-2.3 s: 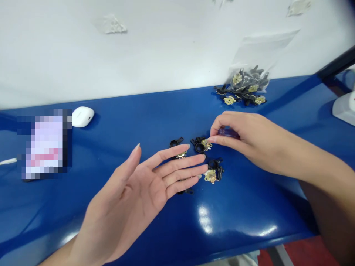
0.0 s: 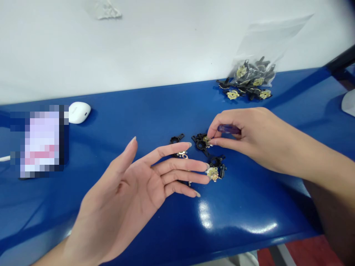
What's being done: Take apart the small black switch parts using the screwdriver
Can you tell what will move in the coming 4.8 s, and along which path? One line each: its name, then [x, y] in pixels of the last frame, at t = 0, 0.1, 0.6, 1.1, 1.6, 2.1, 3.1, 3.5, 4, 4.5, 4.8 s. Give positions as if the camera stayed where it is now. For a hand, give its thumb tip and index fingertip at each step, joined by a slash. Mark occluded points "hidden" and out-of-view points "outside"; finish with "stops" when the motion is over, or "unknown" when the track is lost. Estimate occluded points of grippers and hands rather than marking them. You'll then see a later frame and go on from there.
purple-handled screwdriver: [232, 130] [232, 130] [236, 127] [234, 127] [234, 125] [238, 122] [235, 128] [234, 130] [235, 124] [228, 117] [224, 119]
left hand: [140, 135]/[195, 149] [140, 134]/[195, 149] [140, 136]/[194, 149] [139, 137]/[194, 152] [139, 136]/[194, 151] [137, 136]/[191, 151] [141, 135]/[194, 152] [141, 136]/[193, 153] [139, 135]/[193, 153] [156, 145]/[177, 145] [155, 134]/[162, 133]
right hand: [208, 140]/[212, 145] [208, 140]/[212, 145] [209, 138]/[211, 140] [210, 139]/[210, 142] [210, 137]/[209, 140] [210, 130]/[212, 134] [212, 139]/[213, 143] [212, 140]/[216, 146] [212, 130]/[216, 134] [223, 120]/[220, 122] [221, 122]/[221, 119]

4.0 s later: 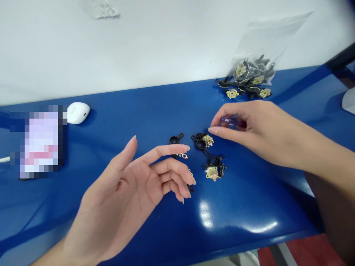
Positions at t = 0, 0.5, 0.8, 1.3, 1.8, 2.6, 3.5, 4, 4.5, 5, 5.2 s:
purple-handled screwdriver: [235, 123] [227, 116] [223, 118] [225, 116] [237, 128] stops
left hand: [137, 135]/[192, 153] [155, 145]/[176, 144] [154, 133]/[161, 133] [163, 155]/[169, 145] [175, 189]/[179, 175] [196, 220]/[163, 194] [176, 190]/[166, 180] [179, 191]/[177, 199] [182, 190]/[181, 199] [187, 202]/[188, 207] [182, 205]/[185, 215]
right hand: [211, 129]/[216, 134] [223, 119]/[219, 121] [220, 121]/[220, 118] [221, 115]/[221, 113] [230, 92]/[222, 88] [255, 88]/[237, 80] [247, 166]/[240, 156] [244, 167]/[237, 155] [242, 167]/[235, 153] [239, 169]/[243, 149] [240, 171]/[238, 160]

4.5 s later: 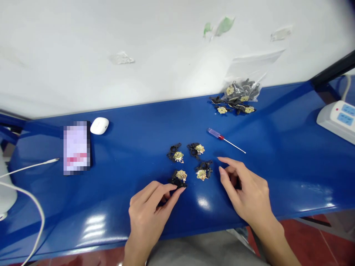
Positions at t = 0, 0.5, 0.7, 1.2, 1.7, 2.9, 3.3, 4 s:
black ring-shaped switch housing: [204, 166] [204, 166] [204, 166] [204, 166] [204, 166] [207, 161] [219, 159] [231, 178]
left hand: [178, 186]/[177, 192] [181, 194]/[181, 197] [177, 195]/[179, 201] [167, 193]/[168, 189] [169, 190]/[171, 185] [172, 189]/[173, 180] [172, 189]/[173, 180] [175, 191]/[178, 185]
right hand: [222, 171]/[218, 161] [220, 173]/[223, 159] [220, 174]/[219, 166] [224, 172]/[226, 158] [227, 170]/[228, 156] [229, 172]/[212, 163] [233, 167]/[223, 161] [240, 180]/[232, 182]

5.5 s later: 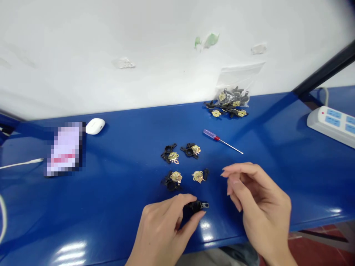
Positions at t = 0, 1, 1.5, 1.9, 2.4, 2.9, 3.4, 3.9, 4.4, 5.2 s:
small black switch lever: [206, 174] [209, 172] [200, 194] [199, 199] [188, 202] [189, 202] [189, 202] [184, 201] [184, 196] [190, 198]
tiny metal spring: hidden hidden hidden hidden hidden hidden hidden [204, 177] [199, 185] [193, 195]
left hand: [202, 209]/[195, 202] [198, 206]/[195, 197] [196, 207]/[193, 185] [182, 207]/[196, 203] [180, 198]/[189, 199] [181, 201]/[190, 200] [182, 200]/[190, 199] [185, 201]/[186, 192] [181, 199]/[183, 194] [182, 198]/[188, 197]
right hand: [229, 175]/[221, 175] [211, 173]/[210, 171] [203, 196]/[202, 193] [203, 201]/[202, 198] [206, 174]/[202, 179] [206, 174]/[200, 181] [206, 173]/[203, 180] [209, 175]/[208, 181] [203, 188]/[201, 193] [199, 196]/[195, 199]

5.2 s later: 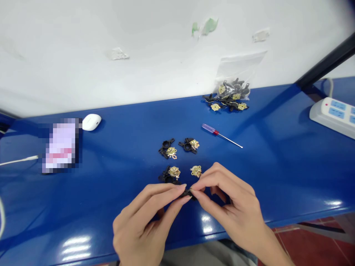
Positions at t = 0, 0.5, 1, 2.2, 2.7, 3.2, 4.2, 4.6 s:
right hand: [196, 191]/[193, 194] [196, 195]/[193, 197] [197, 194]/[193, 194] [214, 167]/[211, 168] [204, 169]/[199, 171] [207, 172]/[198, 176] [204, 173]/[196, 180] [202, 196]/[194, 197]

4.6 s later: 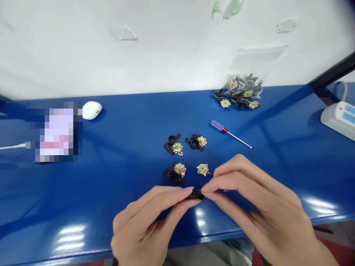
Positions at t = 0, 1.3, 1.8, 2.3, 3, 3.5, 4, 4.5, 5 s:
small black switch lever: [195, 194] [194, 199] [190, 196] [202, 203] [214, 223] [212, 223] [203, 210] stops
left hand: [189, 197]/[192, 195] [186, 205]/[190, 204] [184, 203]/[189, 198] [192, 207]/[204, 205] [204, 223]/[217, 228] [212, 225]/[220, 226] [199, 210]/[210, 207] [199, 215]/[216, 209] [200, 215]/[213, 206]
right hand: [214, 196]/[206, 198] [204, 201]/[197, 200] [214, 209]/[195, 202] [208, 208]/[204, 211] [207, 226]/[217, 220] [208, 224]/[215, 222] [202, 212]/[205, 202] [205, 211]/[199, 205] [204, 224]/[199, 205]

